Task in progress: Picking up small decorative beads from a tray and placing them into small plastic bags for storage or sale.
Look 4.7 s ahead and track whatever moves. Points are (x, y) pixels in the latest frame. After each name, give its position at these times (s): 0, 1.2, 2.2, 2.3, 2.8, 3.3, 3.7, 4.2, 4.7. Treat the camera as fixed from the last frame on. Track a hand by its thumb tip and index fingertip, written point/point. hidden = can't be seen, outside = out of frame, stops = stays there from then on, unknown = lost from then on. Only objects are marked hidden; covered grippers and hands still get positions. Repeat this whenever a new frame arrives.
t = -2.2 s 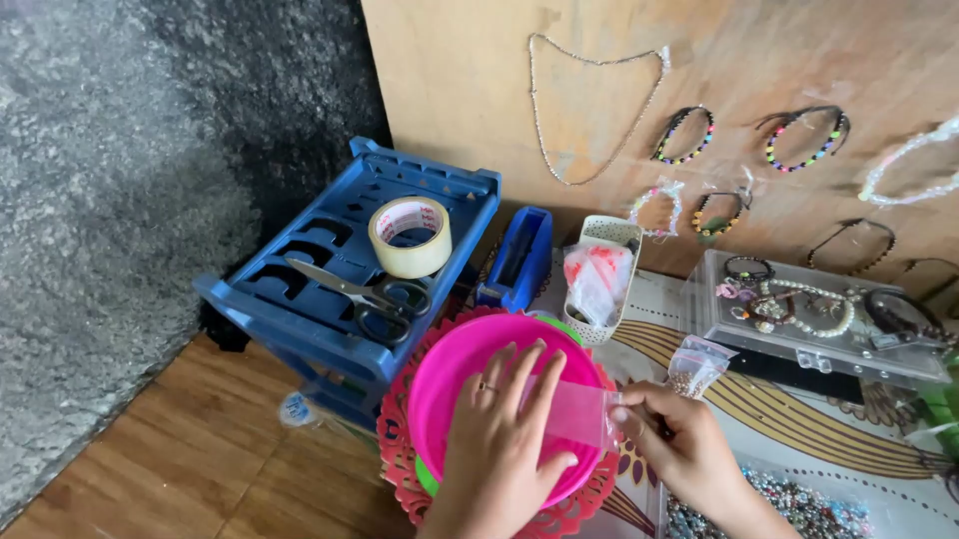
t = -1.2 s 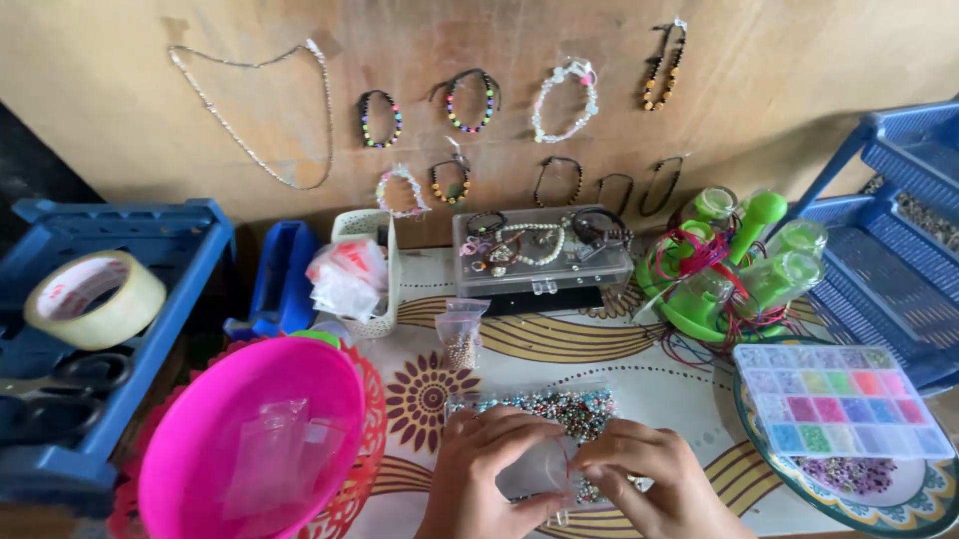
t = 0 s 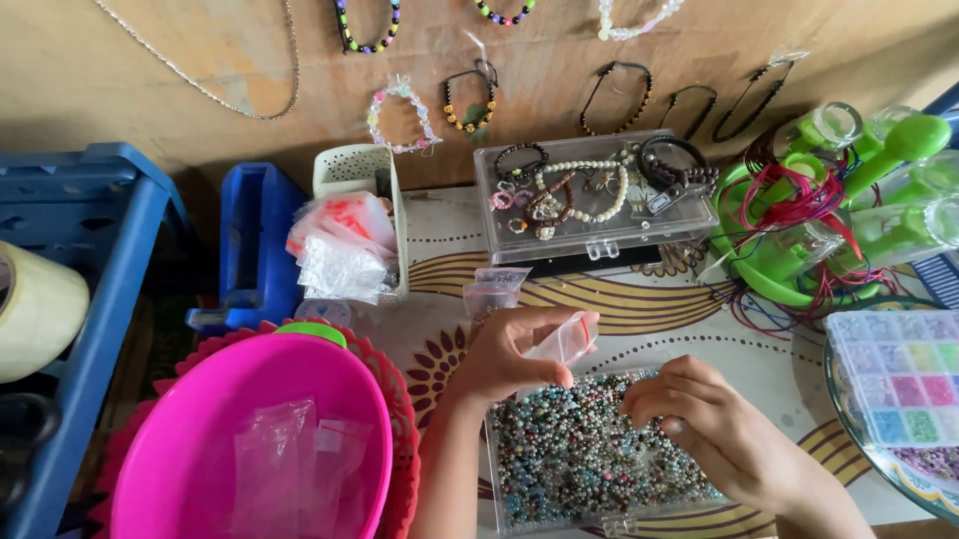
small clear zip bag: (562, 346) (559, 308) (571, 335) (573, 336) (548, 330) (551, 326) (553, 326) (578, 346) (558, 320)
left hand: (569, 381)/(589, 318) (566, 333)/(578, 280) (594, 358)/(601, 319) (593, 358)/(606, 316) (543, 328)/(576, 301) (543, 329)/(581, 300) (547, 331)/(582, 298) (585, 379)/(615, 317) (554, 331)/(582, 313)
right hand: (673, 427)/(636, 426) (558, 415)/(549, 409) (636, 319)/(640, 309) (636, 320)/(642, 308) (566, 403)/(555, 404) (565, 398)/(556, 401) (567, 404)/(556, 407) (629, 324)/(636, 313) (555, 430)/(542, 425)

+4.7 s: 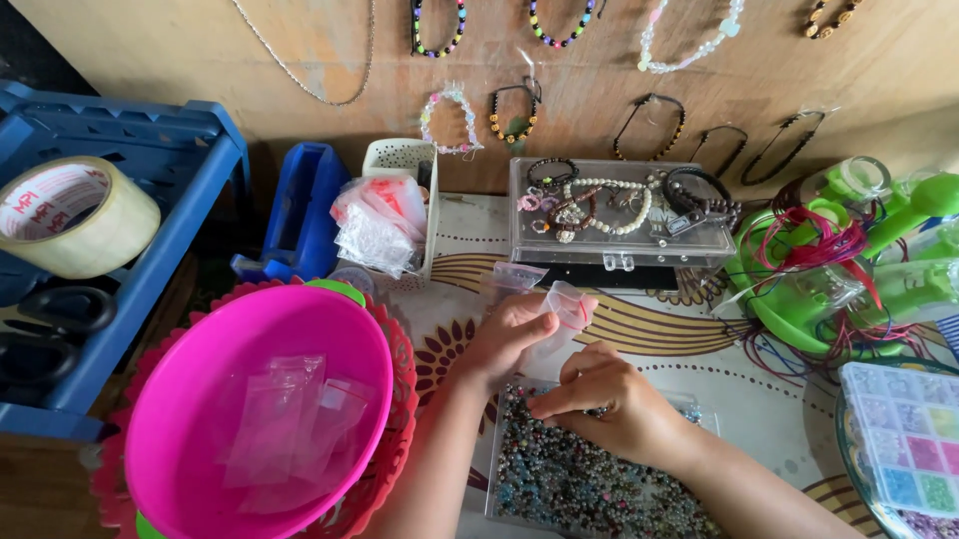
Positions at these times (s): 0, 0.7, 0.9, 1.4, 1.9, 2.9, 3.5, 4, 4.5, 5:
small clear zip bag: (560, 317) (560, 329) (559, 328) (573, 327) (562, 332) (567, 321) (564, 330) (579, 330) (570, 326) (566, 332)
small black tweezers: hidden hidden hidden (633, 323) (632, 329) (631, 341) (636, 326) (640, 315) (623, 358) (635, 346)
left hand: (554, 323)/(584, 317) (560, 325)/(591, 316) (562, 331)/(593, 317) (593, 359)/(605, 314) (566, 333)/(595, 314) (583, 329)/(594, 311) (564, 325)/(599, 310) (593, 346)/(609, 323) (581, 317)/(602, 308) (572, 329)/(604, 306)
right hand: (543, 421)/(530, 410) (534, 412)/(521, 401) (566, 393)/(555, 380) (631, 335)/(635, 325) (565, 391)/(557, 394) (630, 344)/(642, 342) (562, 388)/(552, 389) (649, 323)/(651, 320) (619, 360)/(618, 361) (551, 402)/(544, 400)

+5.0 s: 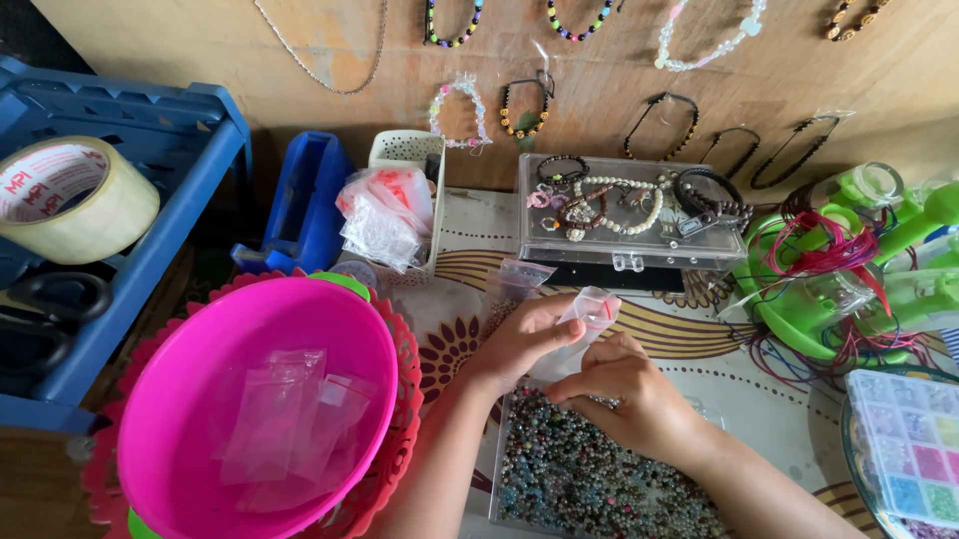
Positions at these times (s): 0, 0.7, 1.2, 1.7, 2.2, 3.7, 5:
small clear zip bag: (575, 331) (586, 349) (603, 343) (564, 319) (570, 339) (589, 330) (562, 332)
small black tweezers: (647, 347) (664, 332) (685, 296) (605, 367) (598, 393) (652, 407) (655, 406)
left hand: (583, 329)/(614, 306) (594, 380)/(614, 342) (605, 368)/(625, 332) (548, 301)/(597, 315) (554, 333)/(614, 338) (580, 348)/(605, 339) (550, 334)/(592, 330)
right hand: (558, 402)/(551, 400) (677, 341)/(675, 341) (698, 304)/(680, 262) (606, 369)/(601, 371) (599, 408)/(584, 404) (652, 434)/(639, 427) (643, 421)/(626, 415)

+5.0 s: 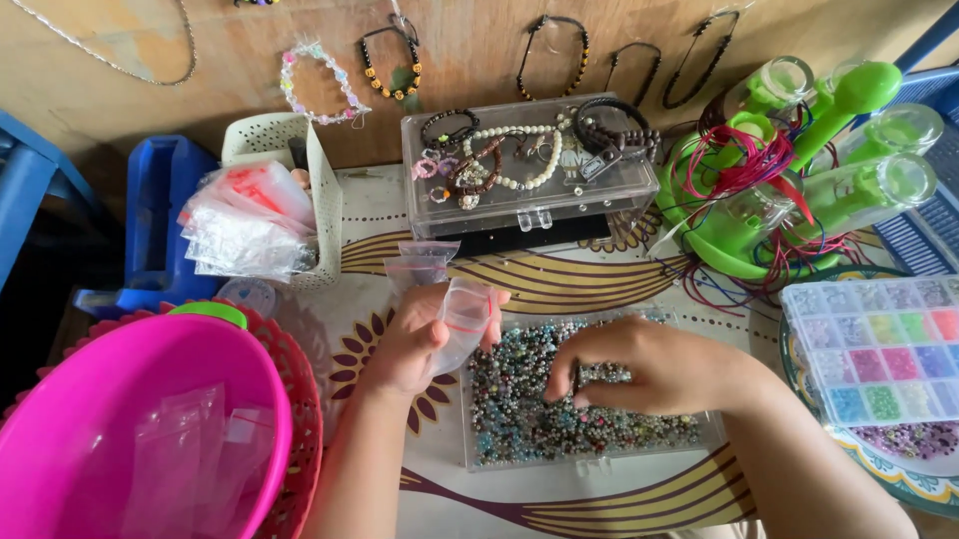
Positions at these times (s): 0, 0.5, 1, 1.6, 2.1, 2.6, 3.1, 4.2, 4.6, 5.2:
small clear zip bag: (462, 322) (494, 328) (518, 340) (527, 344) (517, 346) (493, 317) (504, 311) (488, 306) (490, 304) (498, 304)
small black tweezers: (575, 380) (564, 397) (571, 406) (569, 408) (606, 336) hidden hidden hidden (516, 436) (519, 417)
left hand: (443, 329)/(500, 310) (491, 368)/(522, 304) (525, 381)/(536, 308) (532, 386)/(543, 314) (527, 370)/(545, 318) (490, 315)/(517, 288) (509, 302)/(531, 281) (492, 286)/(507, 269) (492, 284)/(508, 265) (506, 294)/(520, 279)
right hand: (564, 400)/(547, 396) (566, 408)/(542, 413) (578, 406)/(551, 414) (572, 409)/(554, 421) (610, 358)/(609, 354) (540, 375)/(529, 380) (547, 408)/(523, 404) (522, 410)/(501, 409) (524, 434)/(511, 437) (517, 423)/(511, 414)

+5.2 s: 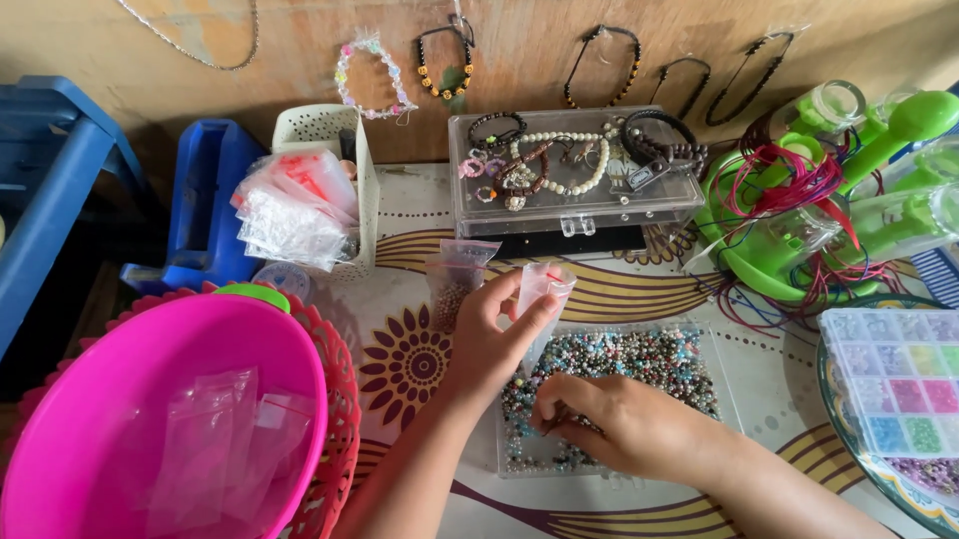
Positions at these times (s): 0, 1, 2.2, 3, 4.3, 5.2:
small clear zip bag: (541, 307) (551, 309) (557, 310) (553, 313) (565, 330) (567, 313)
small black tweezers: (554, 422) (563, 435) (576, 442) (645, 364) (639, 344) (579, 414)
left hand: (553, 298)/(563, 285) (567, 316)/(571, 293) (572, 324)/(577, 294) (576, 327)/(581, 305) (593, 352)/(590, 298) (583, 343)/(576, 283)
right hand: (552, 428)/(547, 418) (558, 443)/(542, 446) (573, 449)/(563, 451) (633, 377)/(683, 373) (631, 355)/(676, 353) (589, 419)/(601, 420)

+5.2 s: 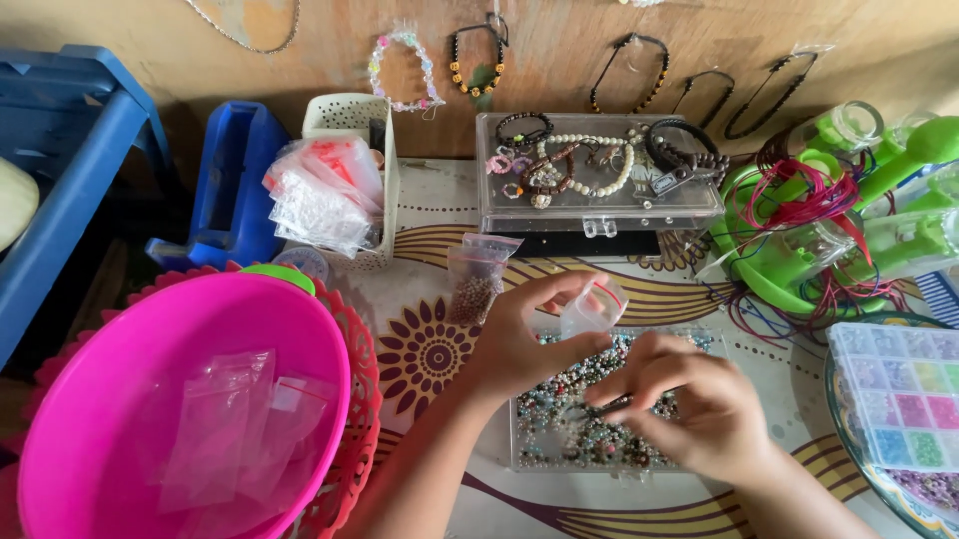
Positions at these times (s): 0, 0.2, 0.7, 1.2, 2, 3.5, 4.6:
small clear zip bag: (592, 311) (597, 336) (584, 300) (592, 314) (586, 303) (579, 304) (564, 294)
small black tweezers: (605, 409) (666, 334) (561, 439) (647, 387) (558, 439) (591, 439) (575, 399)
left hand: (608, 341)/(601, 282) (618, 370)/(624, 307) (597, 329)/(594, 273) (609, 348)/(608, 282) (599, 334)/(595, 270) (592, 328)/(595, 268) (566, 289)/(586, 266)
right hand: (615, 414)/(628, 415) (672, 346)/(710, 340) (555, 436)/(549, 433) (653, 396)/(676, 393) (557, 439)/(546, 437) (587, 439)/(573, 443) (579, 398)/(571, 392)

